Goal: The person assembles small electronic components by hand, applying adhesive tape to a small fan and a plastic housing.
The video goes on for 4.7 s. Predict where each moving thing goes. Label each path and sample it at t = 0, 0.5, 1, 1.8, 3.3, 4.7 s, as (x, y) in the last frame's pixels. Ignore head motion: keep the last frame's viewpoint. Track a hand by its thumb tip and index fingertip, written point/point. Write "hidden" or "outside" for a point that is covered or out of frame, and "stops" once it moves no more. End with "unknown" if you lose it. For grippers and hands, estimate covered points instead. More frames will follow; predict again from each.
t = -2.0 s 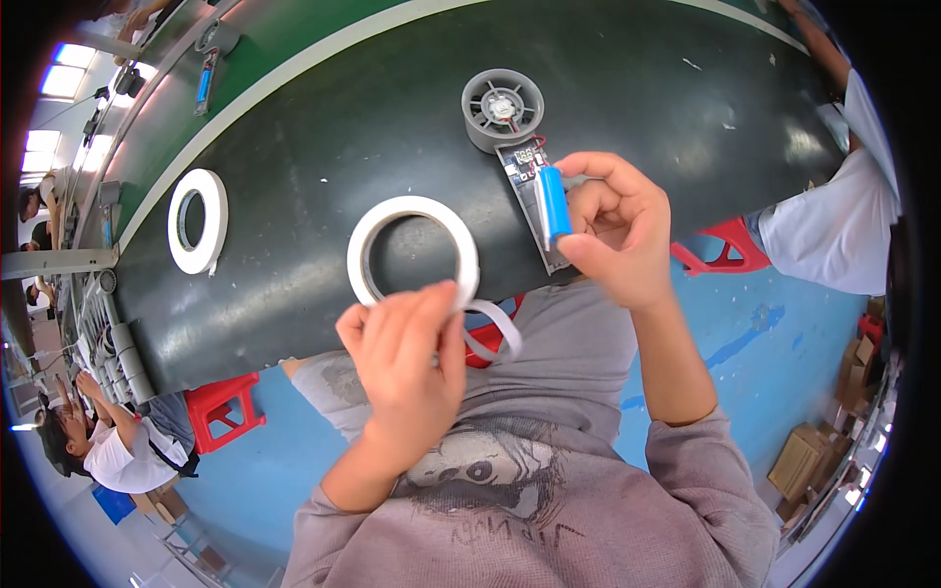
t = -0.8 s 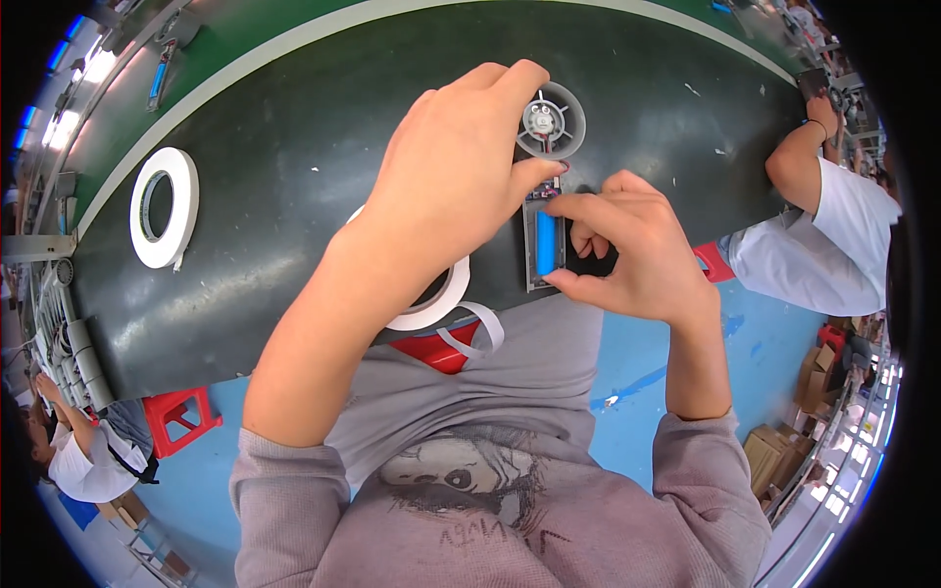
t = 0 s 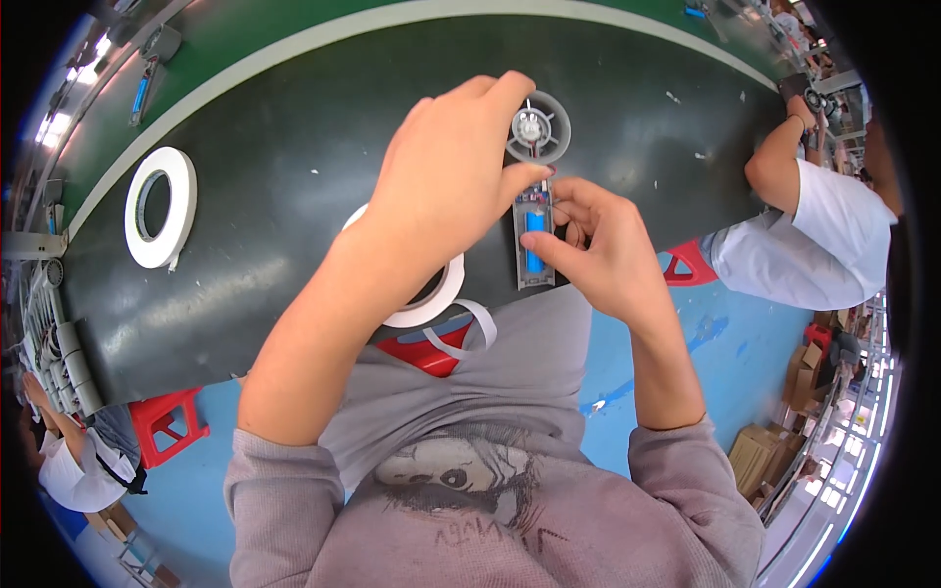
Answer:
white tape roll with loose backing strip: (409, 270) (409, 270) (409, 270) (309, 221) (366, 224) (407, 194)
gray handheld fan with blue battery: (535, 182) outside outside stops
gray handheld fan with blue battery: hidden outside outside outside outside (736, 180)
left hand: (526, 166)/(523, 102) (430, 48)/(403, 20) (430, 106)/(412, 80) (359, 270)/(340, 250) (396, 285)/(388, 268) (586, 188)/(578, 208)
right hand: (538, 240)/(542, 203) (484, 30)/(482, 29) (470, 44)/(482, 16) (386, 242)/(393, 242) (670, 17)/(658, 6) (593, 234)/(602, 219)

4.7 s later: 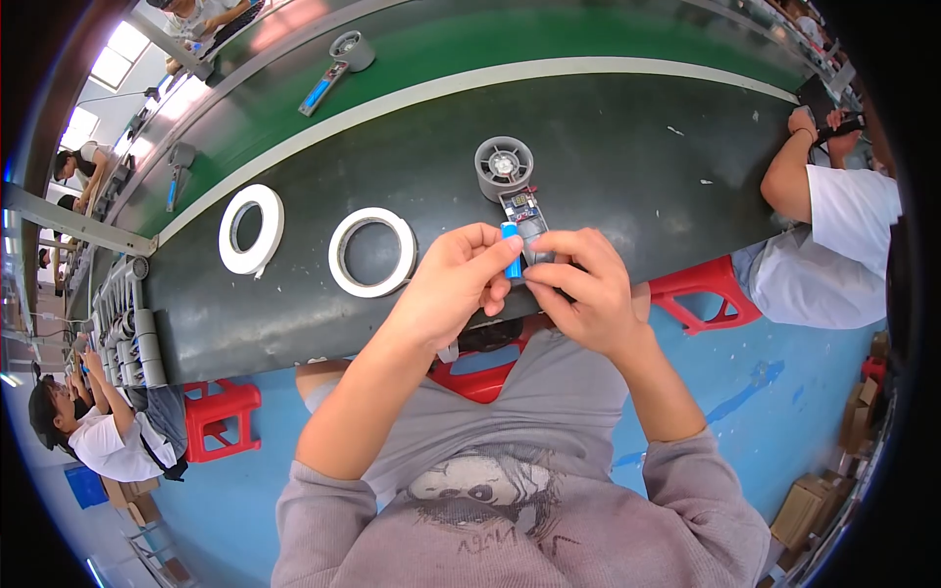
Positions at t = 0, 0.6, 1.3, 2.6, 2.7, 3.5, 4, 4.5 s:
white tape roll with loose backing strip: (372, 251) (372, 251) (468, 262) (483, 257) (491, 250) stops
gray handheld fan with blue battery: (515, 198) (529, 191) (556, 173) (568, 162) (565, 161) (560, 166) (567, 172) (582, 169)
left hand: (516, 238)/(516, 257) (483, 257)/(477, 247) (476, 318)/(477, 297) (498, 294)/(486, 253) (501, 242)/(478, 195) (564, 180)/(553, 129) (571, 176)/(560, 127) (576, 171)/(555, 126)
right hand: (538, 280)/(535, 265) (537, 293)/(528, 226) (552, 288)/(538, 225) (579, 252)/(567, 200) (583, 247)/(566, 200) (597, 259)/(576, 215) (599, 229)/(594, 194) (586, 222)/(574, 192)

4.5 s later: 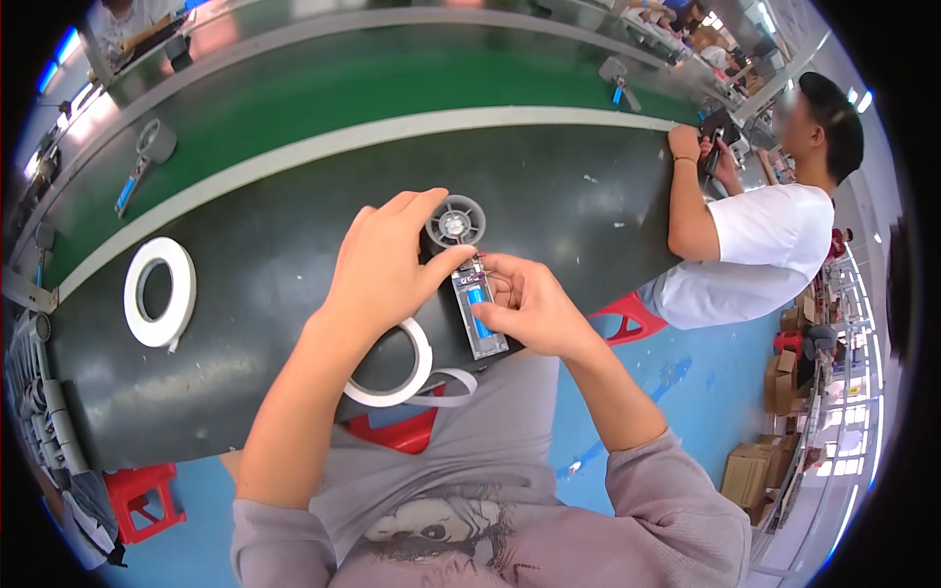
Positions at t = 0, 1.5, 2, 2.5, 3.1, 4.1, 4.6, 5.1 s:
white tape roll with loose backing strip: (385, 359) (344, 335) (331, 322) (329, 344) (332, 340) (333, 332) stops
gray handheld fan with blue battery: (466, 265) (220, 136) stops
gray handheld fan with blue battery: (619, 79) (619, 79) (619, 79) (619, 79) (598, 57) (533, 311) (532, 263) (499, 273)
left hand: (461, 252)/(440, 198) (371, 387)/(363, 371) (358, 367)/(348, 355) (365, 386)/(347, 384) (364, 380)/(349, 379) (446, 329)/(448, 324) (481, 277)/(463, 306) (472, 278)/(451, 305)
right hand: (472, 305)/(460, 266) (434, 303)/(427, 289) (424, 394)/(439, 392) (620, 98)/(623, 105) (580, 85)/(580, 84) (489, 346)/(469, 321) (518, 290)/(526, 243) (480, 323)/(471, 290)

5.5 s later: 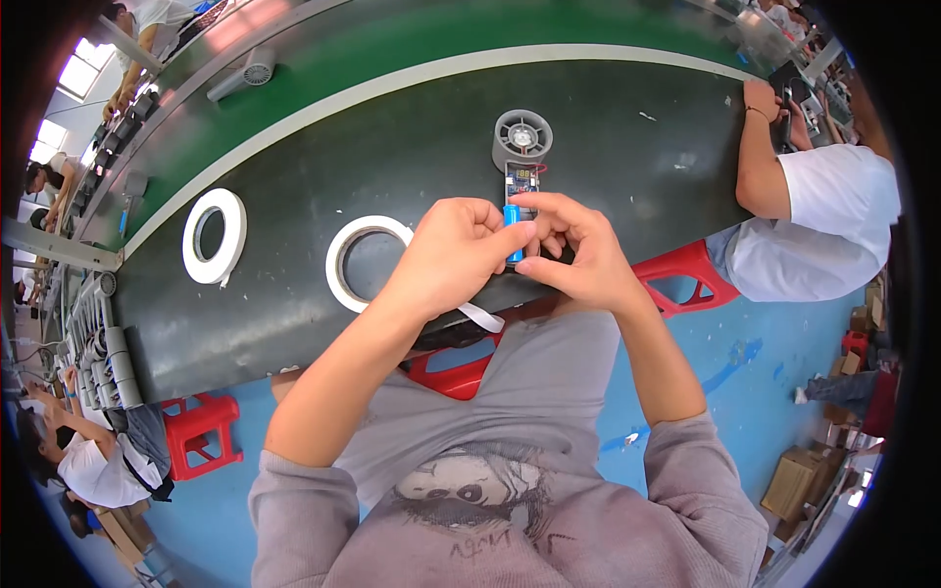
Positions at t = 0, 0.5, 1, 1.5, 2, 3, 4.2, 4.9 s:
white tape roll with loose backing strip: (372, 263) (376, 265) (451, 254) (454, 250) (450, 268) (385, 234) (385, 234) (392, 256)
gray handheld fan with blue battery: (520, 173) (521, 173) (526, 168) (523, 168) (523, 163) (520, 165) (529, 165) (437, 22)
left hand: (531, 223)/(506, 250) (384, 320)/(385, 280) (447, 311)/(455, 297) (448, 306)/(461, 292) (463, 322)/(469, 306) (542, 175)/(524, 128) (544, 176)/(527, 127) (409, 313)/(400, 290)
right hand: (527, 268)/(513, 201) (532, 284)/(516, 222) (530, 289)/(518, 224) (520, 290)/(512, 230) (517, 259)/(533, 201) (566, 271)/(549, 222) (551, 244)/(549, 214) (444, 42)/(447, 42)

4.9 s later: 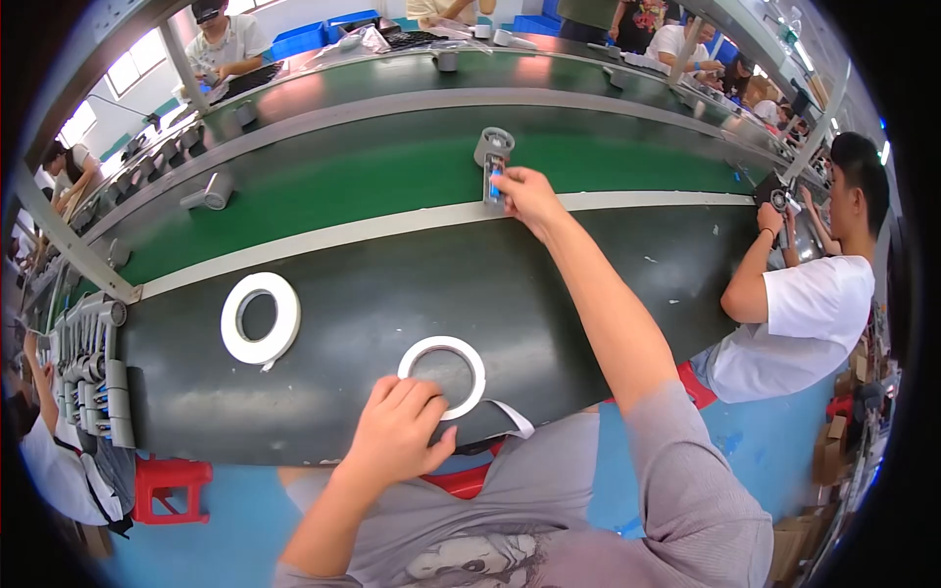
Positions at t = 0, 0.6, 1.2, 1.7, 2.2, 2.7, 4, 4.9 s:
white tape roll with loose backing strip: (441, 378) (398, 353) (404, 355) (435, 349) (480, 341) stops
gray handheld fan with blue battery: (494, 165) (467, 160) stops
left hand: (445, 426)/(442, 406) (431, 387)/(419, 375) (413, 388)/(407, 377) (428, 387)/(429, 367) (397, 257)/(394, 260) (408, 259)/(405, 263) (435, 265)/(430, 269) (445, 266)/(441, 268)
right hand: (490, 178)/(490, 176) (464, 317)/(459, 321) (455, 342)/(456, 345) (503, 201)/(485, 207) (515, 207)/(496, 212) (526, 209)/(507, 214) (539, 210)/(523, 215) (546, 209)/(528, 214)

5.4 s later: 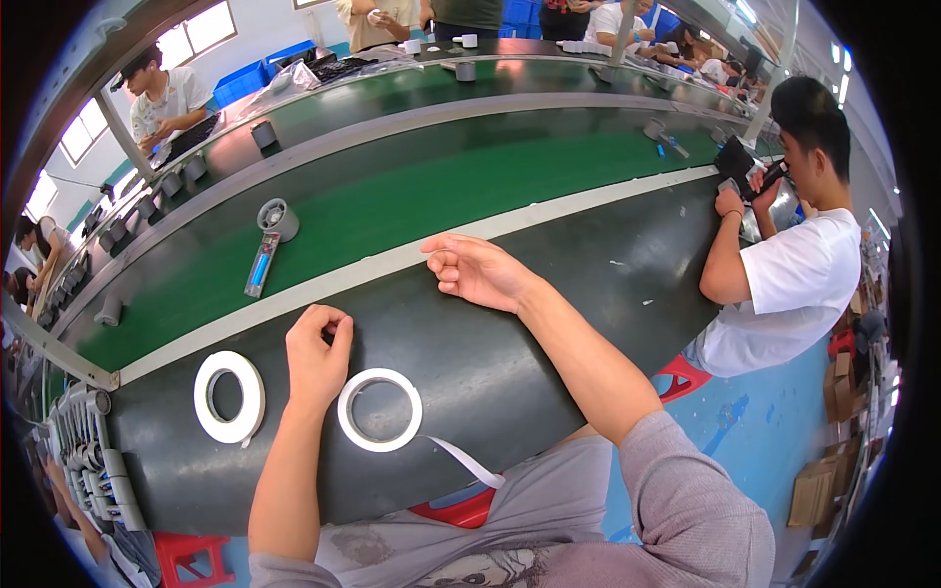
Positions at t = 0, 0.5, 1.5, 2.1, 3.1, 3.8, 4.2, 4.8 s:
gray handheld fan with blue battery: (663, 137) (663, 137) (663, 137) (663, 137) (662, 115) (592, 296) (560, 322) (553, 326)
left hand: (346, 321)/(343, 324) (336, 319)/(332, 325) (348, 314)/(345, 320) (357, 329)/(353, 332) (382, 331)/(379, 336) (406, 294)/(401, 295) (500, 362)/(491, 337) (542, 359)/(524, 345)
right hand: (445, 240)/(426, 250) (435, 238)/(417, 251) (447, 238)/(428, 247) (625, 182)/(643, 171) (633, 169)/(623, 172) (598, 322)/(586, 317) (584, 350)/(564, 342) (578, 373)/(560, 353)

